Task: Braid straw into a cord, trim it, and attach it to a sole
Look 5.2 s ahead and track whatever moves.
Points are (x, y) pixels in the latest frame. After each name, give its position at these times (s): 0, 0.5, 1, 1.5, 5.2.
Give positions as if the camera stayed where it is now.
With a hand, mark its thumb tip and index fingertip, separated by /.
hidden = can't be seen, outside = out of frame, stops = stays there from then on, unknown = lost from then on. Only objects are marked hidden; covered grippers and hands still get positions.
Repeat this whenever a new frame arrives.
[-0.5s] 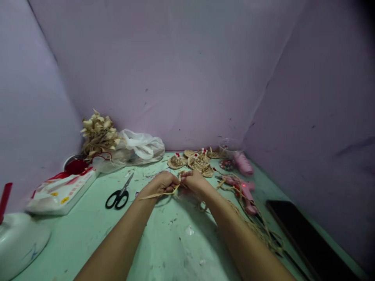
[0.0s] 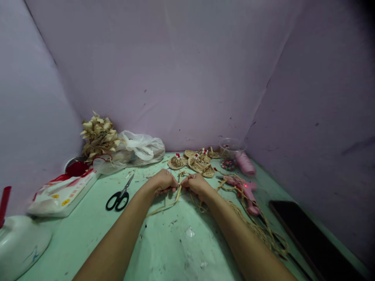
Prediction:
left hand: (178, 186)/(176, 190) (181, 193)/(182, 192) (182, 184)/(182, 187) (184, 187)/(180, 188) (178, 179)/(179, 181)

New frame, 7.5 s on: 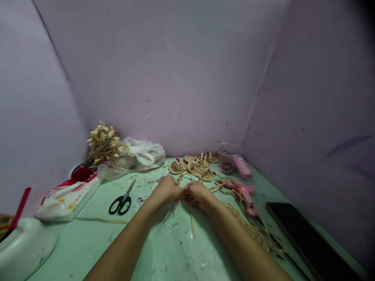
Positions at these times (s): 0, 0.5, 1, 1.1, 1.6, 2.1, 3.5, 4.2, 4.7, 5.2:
left hand: (179, 195)/(179, 198) (175, 188)/(176, 191) (180, 195)/(181, 198) (181, 196)/(180, 197) (179, 196)/(176, 197) (178, 195)/(176, 197) unknown
right hand: (184, 194)/(183, 194) (184, 196)/(184, 195) (185, 197)/(183, 194) (184, 198)/(183, 197) (180, 202)/(181, 202) (180, 195)/(180, 197) (183, 197)/(183, 196) (184, 200)/(183, 200) (183, 200)/(183, 203) (182, 213)/(178, 216)

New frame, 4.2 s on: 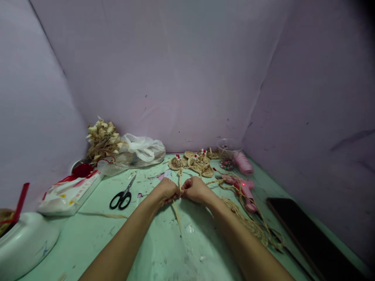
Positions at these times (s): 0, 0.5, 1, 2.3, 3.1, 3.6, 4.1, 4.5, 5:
braided straw cord: (180, 190) (179, 190) (179, 186) (195, 280) (183, 270) (189, 269) (192, 269) (190, 263) outside
left hand: (180, 194)/(179, 196) (179, 194)/(177, 195) (180, 194)/(175, 195) outside outside outside outside outside outside
right hand: (184, 195)/(183, 195) (182, 195)/(183, 198) (181, 208)/(178, 211) outside outside outside outside outside outside

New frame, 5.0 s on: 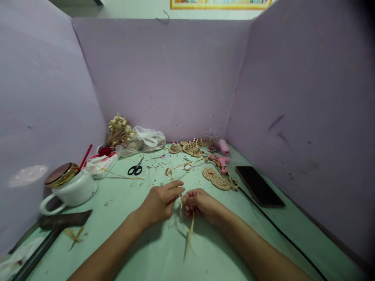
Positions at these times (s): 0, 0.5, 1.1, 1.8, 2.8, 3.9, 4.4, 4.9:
braided straw cord: (182, 198) (184, 202) (178, 191) (181, 191) (188, 199) (184, 197) stops
left hand: (175, 197)/(188, 190) (179, 207)/(182, 213) (179, 187)/(179, 197) (184, 191)/(184, 201) (160, 185)/(169, 176) (181, 194)/(178, 196) (183, 194)/(187, 200) (181, 191)/(185, 196)
right hand: (183, 202)/(186, 204) (186, 205)/(189, 207) (181, 189)/(178, 194) (182, 190)/(184, 201) (182, 192)/(184, 197) (181, 193)/(182, 200) (183, 187)/(185, 182) (182, 187)/(184, 189)

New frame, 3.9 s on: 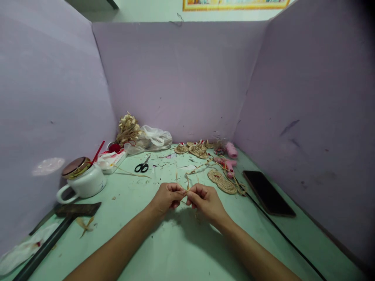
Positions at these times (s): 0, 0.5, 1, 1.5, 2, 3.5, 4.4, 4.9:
left hand: (187, 193)/(183, 195) (189, 194)/(193, 200) (186, 191)/(190, 196) (186, 190)/(187, 195) (188, 194)/(187, 192) (185, 189)/(185, 193) (187, 190)/(188, 197) (186, 195)/(184, 202)
right hand: (186, 193)/(188, 200) (189, 187)/(190, 183) (187, 187)/(190, 190) (187, 193)/(189, 191) (188, 193)/(189, 191) (187, 192)/(190, 191) (189, 190)/(192, 189) (189, 189)/(193, 187)

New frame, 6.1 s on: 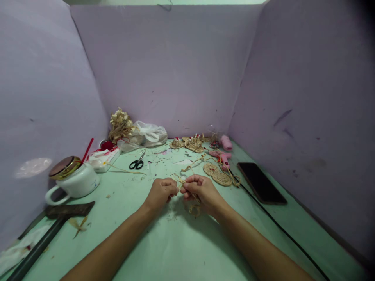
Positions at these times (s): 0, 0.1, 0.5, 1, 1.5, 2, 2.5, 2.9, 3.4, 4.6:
left hand: (177, 190)/(175, 194) (177, 191)/(175, 195) (183, 187)/(183, 193) (182, 182)/(179, 187) (183, 186)/(181, 185) (183, 190)/(181, 188) (175, 182)/(176, 184) (179, 183)/(174, 190) (171, 170)/(170, 179) (175, 189)/(177, 192)
right hand: (183, 185)/(187, 183) (182, 185)/(187, 183) (181, 188)/(186, 186) (180, 191)/(183, 190) (181, 187)/(184, 187) (178, 189)/(182, 188) (180, 191)/(182, 189) (178, 194)/(181, 192) (177, 190)/(182, 194) (181, 185)/(186, 191)

